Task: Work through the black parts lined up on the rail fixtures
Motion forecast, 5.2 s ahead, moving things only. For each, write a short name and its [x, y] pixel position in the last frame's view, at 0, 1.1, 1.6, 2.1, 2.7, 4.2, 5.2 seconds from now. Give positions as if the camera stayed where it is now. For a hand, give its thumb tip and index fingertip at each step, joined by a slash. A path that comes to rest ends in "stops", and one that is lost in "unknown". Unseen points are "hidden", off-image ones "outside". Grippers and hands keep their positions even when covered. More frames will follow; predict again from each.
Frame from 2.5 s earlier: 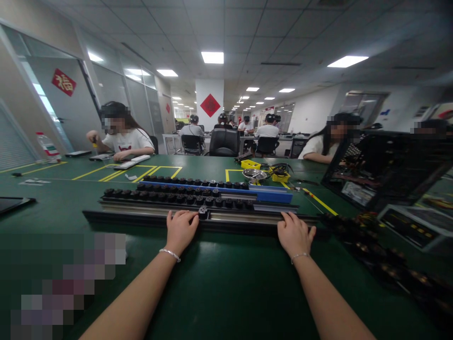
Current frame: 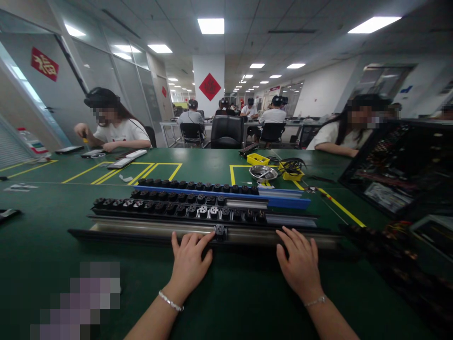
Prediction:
black socket module: [220, 231] [219, 231] [221, 231] [223, 231] [229, 233] [235, 231] [246, 232]
long black rail with silver channel: [212, 237] [199, 237] stops
right hand: [280, 245]/[276, 232] [217, 233]/[219, 223] [220, 233]/[221, 225] [223, 233]/[224, 224] [228, 233]/[228, 225] [233, 233]/[235, 223] [243, 233]/[246, 224]

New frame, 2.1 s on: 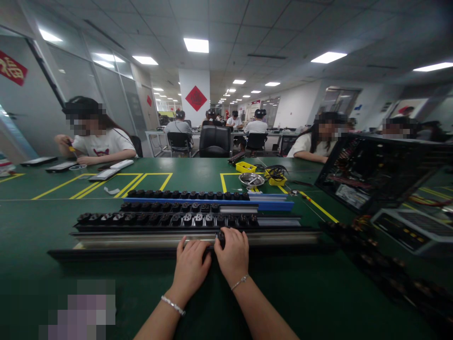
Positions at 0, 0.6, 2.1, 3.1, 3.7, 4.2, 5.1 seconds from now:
black socket module: [220, 237] [225, 238] [231, 236] [241, 236] [246, 236] [251, 234] [263, 234]
right hand: [220, 239]/[220, 230] [225, 238]/[224, 230] [230, 238]/[231, 228] [239, 237]/[241, 228] [243, 238]/[247, 228] [249, 238]/[252, 226] [261, 238]/[263, 226]

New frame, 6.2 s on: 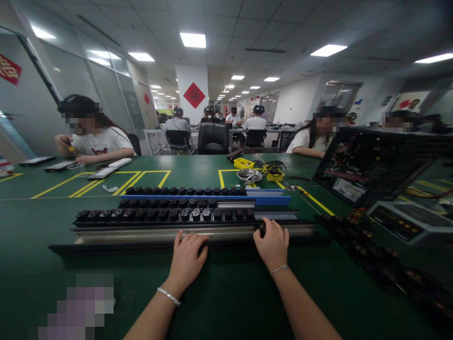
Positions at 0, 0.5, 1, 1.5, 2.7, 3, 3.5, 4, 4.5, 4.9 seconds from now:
black socket module: [262, 228] [265, 228] [268, 227] [272, 228] [282, 228] [284, 228] [290, 228] stops
right hand: [260, 231]/[262, 220] [263, 231]/[265, 219] [265, 231]/[268, 219] [269, 231]/[272, 219] [278, 231]/[281, 220] [281, 230]/[283, 219] [287, 230]/[289, 220] stops

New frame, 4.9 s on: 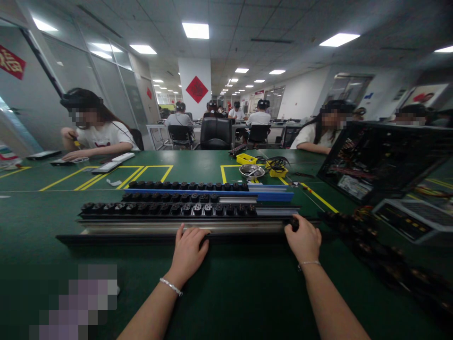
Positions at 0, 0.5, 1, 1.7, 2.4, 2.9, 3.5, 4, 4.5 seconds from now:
black socket module: [294, 224] [296, 224] [297, 224] [302, 224] [308, 224] [312, 224] [321, 225] [325, 224] [327, 223]
right hand: [290, 225]/[292, 216] [292, 225]/[294, 215] [292, 226]/[295, 216] [298, 225]/[300, 217] [304, 225]/[306, 217] [305, 225]/[308, 220] [314, 224]/[317, 218] [318, 225]/[320, 216] [320, 224]/[322, 216]

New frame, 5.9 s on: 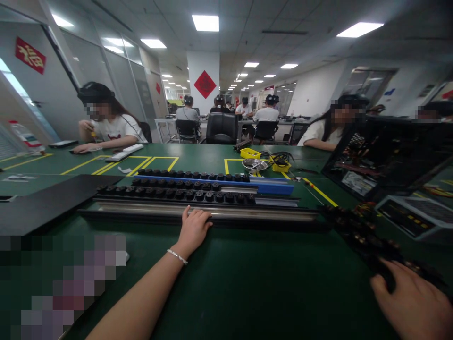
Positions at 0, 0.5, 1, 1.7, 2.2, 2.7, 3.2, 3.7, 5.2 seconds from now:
long black rail with silver channel: [202, 215] [206, 204] [211, 172] [213, 158] [213, 165] [212, 174] [212, 173] [216, 173] [216, 173]
long black rail filled with sockets: [195, 196] [195, 196] [195, 196] [195, 196] [195, 196] [195, 196] [195, 196] [198, 202] [185, 216]
black socket module: [251, 199] [251, 199] [251, 199] [251, 199] [251, 199] [251, 199] [251, 199] [251, 199] [254, 216]
left hand: [210, 222]/[212, 218] [209, 211]/[215, 208] [218, 175]/[221, 174] [219, 162]/[221, 157] [218, 170]/[221, 166] [214, 177]/[217, 176] [216, 174]/[216, 176] [225, 205]/[227, 200] [220, 226]/[223, 222]
right hand: [371, 273]/[372, 261] [265, 247]/[255, 243] [249, 208]/[247, 201] [260, 186]/[259, 182] [257, 191]/[257, 190] [257, 192]/[257, 190] [257, 191]/[257, 189] [265, 200]/[266, 207] [251, 217]/[251, 211]

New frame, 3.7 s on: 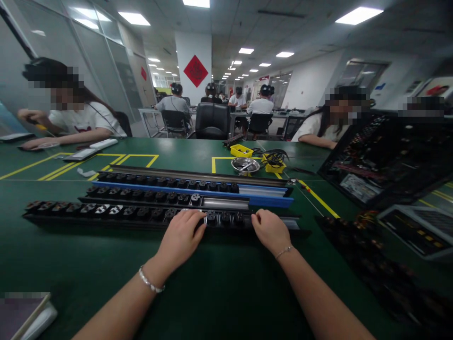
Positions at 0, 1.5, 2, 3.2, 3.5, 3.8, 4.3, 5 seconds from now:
long black rail filled with sockets: [170, 220] [146, 246] [145, 243] [149, 241] stops
black socket module: [247, 220] [240, 241] [239, 235] [251, 233] [254, 233] [258, 232] [275, 232] [278, 232]
left hand: [203, 225]/[207, 217] [196, 255]/[200, 249] [195, 248]/[200, 244] stops
right hand: [255, 214]/[256, 222] [237, 240]/[237, 230] [237, 235]/[237, 228] [247, 232]/[248, 228] [251, 233]/[252, 225] [256, 232]/[256, 224] [270, 232]/[271, 225] [273, 232]/[274, 224]

